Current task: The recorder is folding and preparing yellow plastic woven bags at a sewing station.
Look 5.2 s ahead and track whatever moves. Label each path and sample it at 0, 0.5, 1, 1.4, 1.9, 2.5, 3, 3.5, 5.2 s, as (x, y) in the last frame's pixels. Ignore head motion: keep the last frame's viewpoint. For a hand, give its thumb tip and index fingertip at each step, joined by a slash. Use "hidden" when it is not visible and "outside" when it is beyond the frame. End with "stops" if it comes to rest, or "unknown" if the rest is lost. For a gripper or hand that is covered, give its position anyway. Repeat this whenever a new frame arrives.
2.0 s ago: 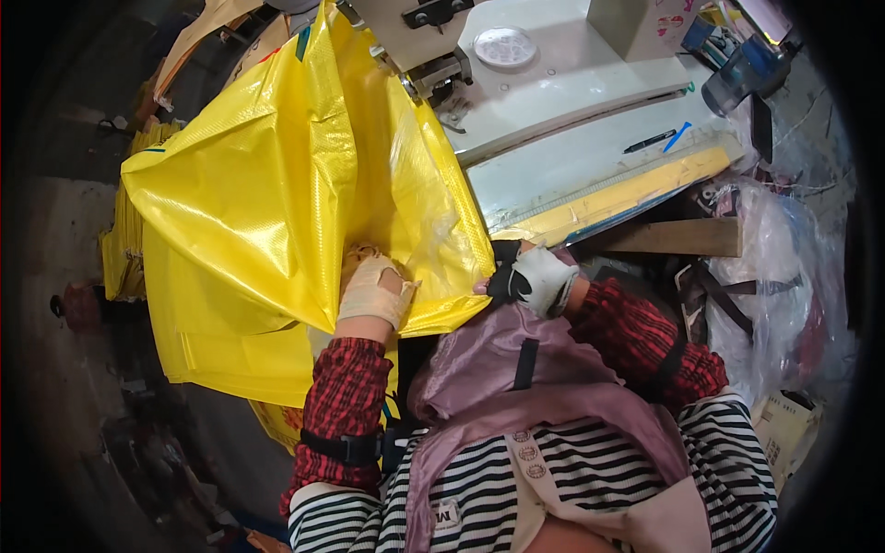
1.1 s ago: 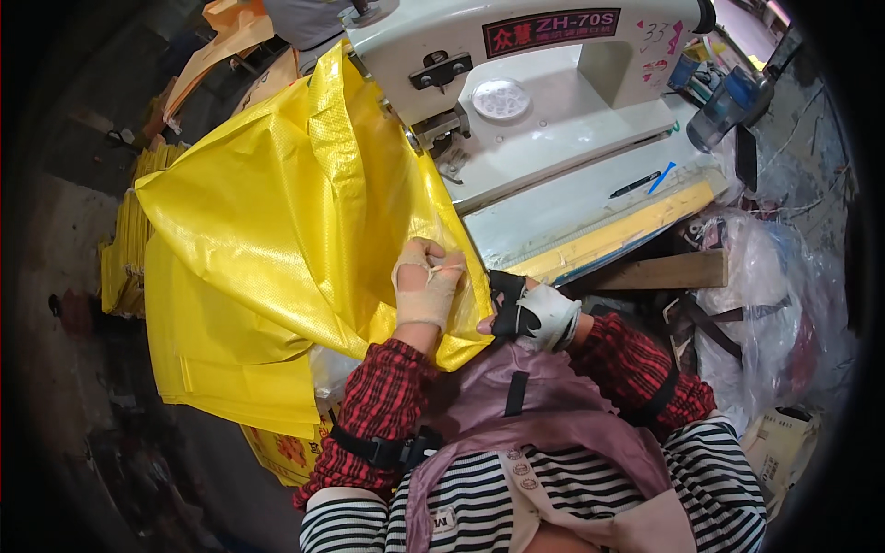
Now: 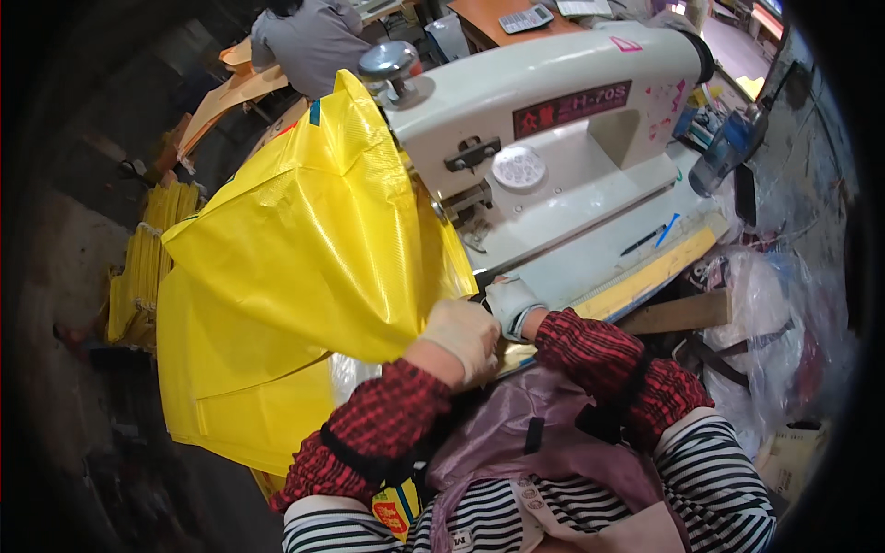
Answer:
yellow printed woven bag: (325, 242) (253, 251) (210, 357) (288, 392) (165, 421) (189, 436) (283, 425) (268, 398) (295, 502)
left hand: (488, 355)/(476, 345) (443, 310)/(436, 316) (442, 423)/(433, 406) (191, 319)/(198, 326) (42, 320)/(45, 313) (212, 471)/(208, 450) (253, 496)/(241, 494) (373, 298)/(345, 287) outside
right hand: (478, 305)/(487, 299) (454, 281)/(453, 274) (435, 292)/(434, 275) (522, 403)/(508, 374) (516, 340)/(505, 318) (416, 494)/(392, 467) (480, 339)/(477, 325) (504, 312)/(489, 299) (409, 441)/(403, 427)

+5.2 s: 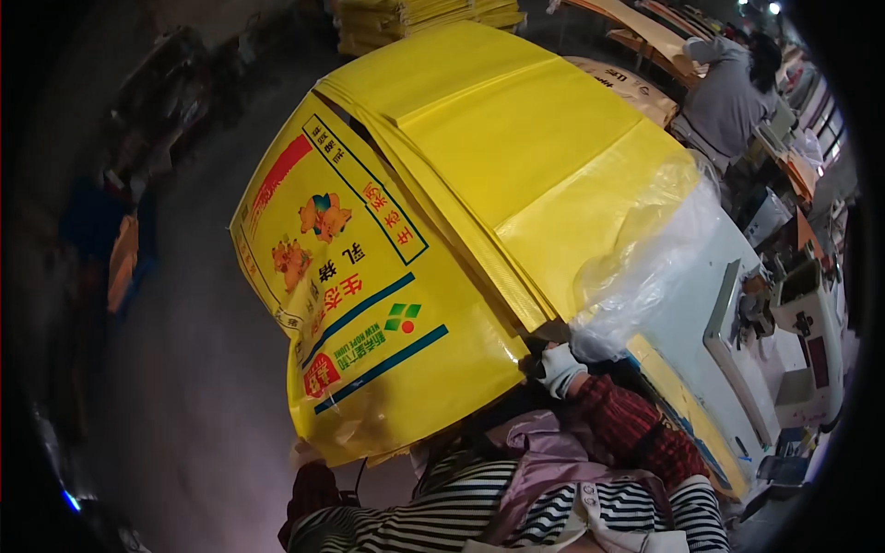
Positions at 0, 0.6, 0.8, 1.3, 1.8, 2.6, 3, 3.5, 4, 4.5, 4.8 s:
yellow printed woven bag: (366, 283) (350, 307) (361, 302) (472, 430) stops
yellow printed woven bag: (526, 159) (526, 159) (526, 159) (526, 159) (526, 159) (515, 156) (533, 149) (530, 200) (538, 207) (524, 223) (529, 222)
left hand: (301, 445)/(301, 450) (334, 453)/(332, 453) (348, 455)/(342, 453) (446, 197)/(437, 174) (642, 366)/(645, 361) (641, 267)/(633, 260) (571, 160)/(580, 170) (630, 319)/(611, 311) (630, 217)/(611, 217) (538, 167)/(529, 173) (534, 169)/(526, 175)
right hand: (518, 371)/(525, 357) (546, 359)/(541, 361) (547, 356)/(544, 354) (555, 398)/(554, 394) (658, 367)/(642, 361) (647, 241)/(645, 250) (637, 324)/(639, 307) (632, 305)/(630, 311) (748, 321)/(766, 323) (673, 344)/(704, 314) (666, 348)/(686, 327)

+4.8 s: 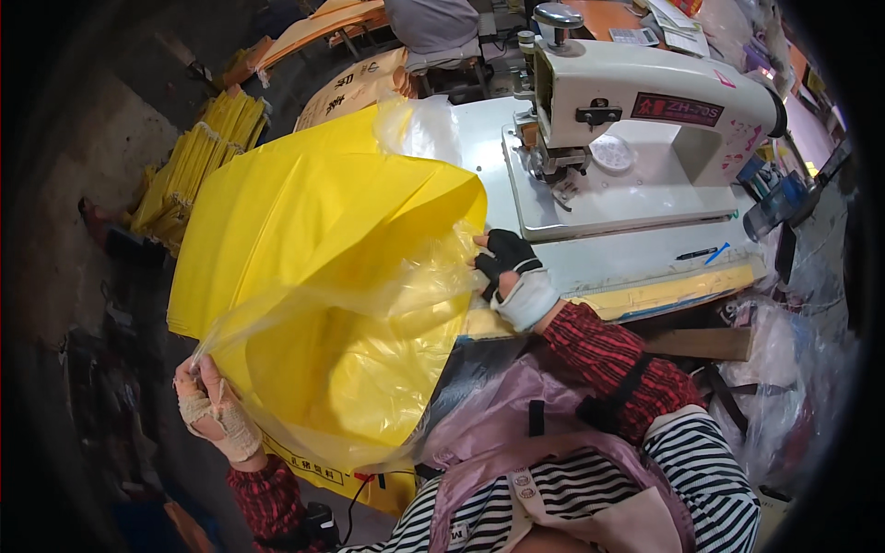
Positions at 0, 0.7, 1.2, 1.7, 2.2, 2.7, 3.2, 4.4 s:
yellow printed woven bag: (332, 290) (331, 287) (335, 302) (310, 316) (315, 330) (301, 355) (318, 346) (420, 267)
left hand: (205, 361)/(211, 359) (245, 478)/(254, 475) (345, 367)/(329, 356) (349, 424)/(329, 406) (252, 440)/(235, 433) (239, 543)/(221, 519) (236, 516)/(222, 502) (445, 94)/(441, 99)
right hand: (478, 291)/(476, 260) (449, 176)/(440, 155) (498, 260)/(492, 238) (457, 282)/(442, 273) (476, 332)/(465, 321) (458, 322)/(455, 322) (498, 303)/(492, 318) (565, 366)/(556, 342)

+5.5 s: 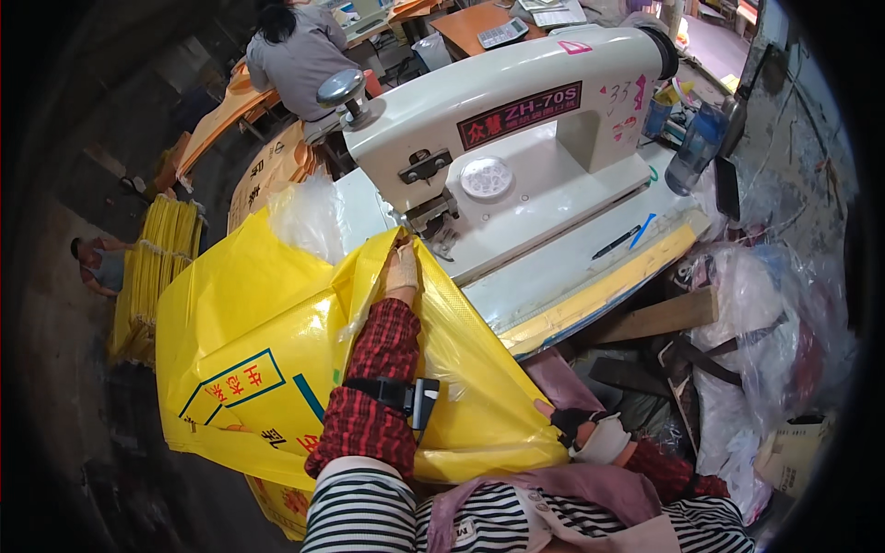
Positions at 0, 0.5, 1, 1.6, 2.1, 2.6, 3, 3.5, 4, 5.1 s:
yellow printed woven bag: (339, 359) (303, 290) (321, 345) (296, 337) (274, 338) (311, 302) (294, 274) (291, 308) (260, 314) (245, 287)
left hand: (405, 239)/(400, 236) (353, 324)/(355, 329) (443, 448)/(432, 420) (454, 432)/(451, 420) (437, 482)/(438, 461) (443, 453)/(438, 443) (412, 422)/(401, 411) (417, 478)/(409, 460) (489, 433)/(497, 412) (401, 389)/(393, 374)
right hand: (531, 425)/(521, 406) (438, 336)/(432, 284) (452, 339)/(443, 294) (454, 349)/(453, 323) (463, 353)/(450, 308) (423, 292)/(428, 287) (435, 322)/(441, 288) (432, 327)/(445, 323) (465, 360)/(466, 349) (459, 319)/(453, 266)

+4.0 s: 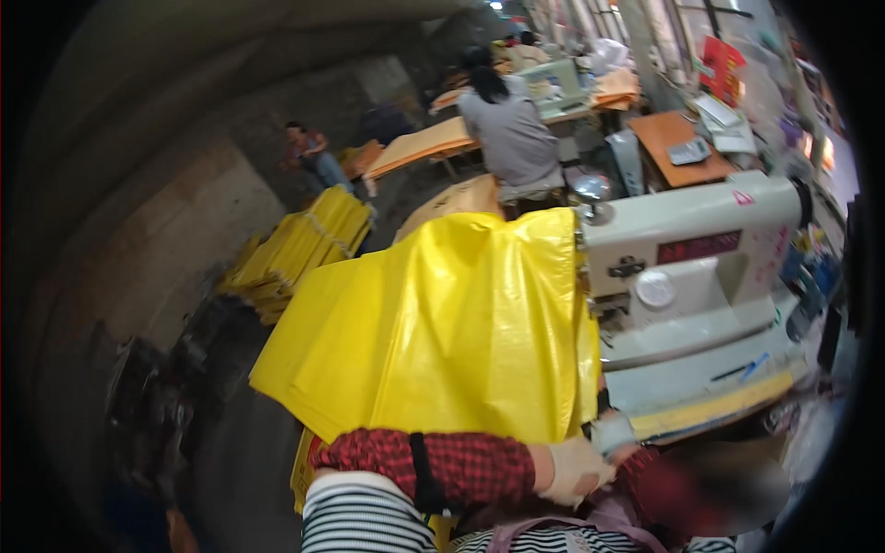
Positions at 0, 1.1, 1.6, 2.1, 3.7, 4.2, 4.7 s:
yellow printed woven bag: (442, 325) (441, 299) (492, 340) (484, 347) (491, 333) (479, 330) (474, 306)
left hand: (582, 488)/(596, 474) (538, 427)/(538, 413) (543, 427)/(546, 440) (541, 447)/(529, 421) (595, 459)/(593, 439) (577, 493)/(573, 485) (589, 433)/(586, 427)
right hand: (582, 431)/(587, 423) (594, 396)/(608, 351) (577, 406)/(588, 383) (587, 477)/(578, 471) (607, 435)/(602, 430) (592, 433)/(596, 424) (590, 385)/(605, 385)

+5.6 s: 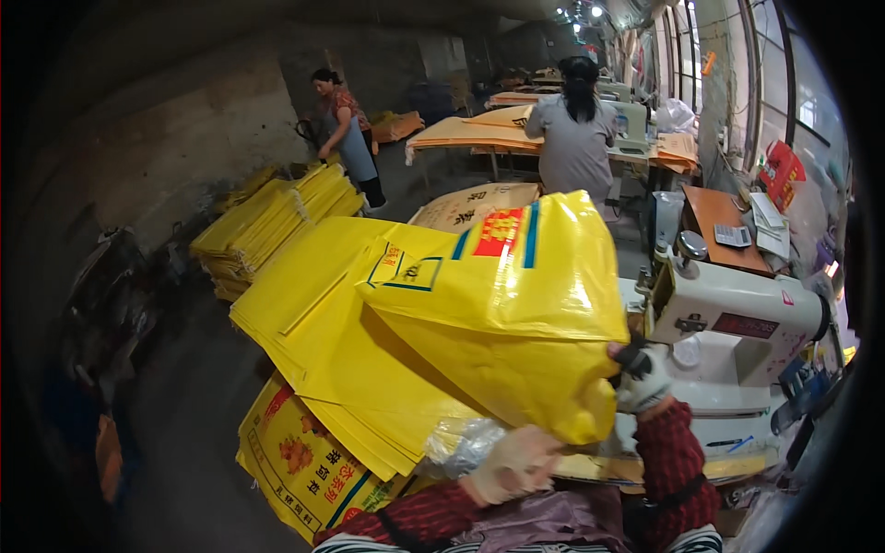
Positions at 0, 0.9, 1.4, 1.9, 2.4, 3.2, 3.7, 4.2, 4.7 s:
yellow printed woven bag: (505, 311) (473, 323) (395, 345) (369, 393) (415, 407) (379, 396) (321, 453) (316, 492) (332, 473)
left hand: (557, 461)/(557, 446) (343, 141)/(348, 144) (275, 361)/(282, 354) (276, 402)/(263, 386) (431, 378)/(411, 352) (352, 533)/(354, 527) outside outside outside
right hand: (613, 351)/(608, 340) (657, 460)/(652, 425) (512, 495)/(495, 485) (542, 401)/(547, 377) (589, 427)/(588, 405) (569, 430)/(575, 429) (466, 499)/(466, 486) (476, 465)/(479, 461) (486, 464)/(488, 465)

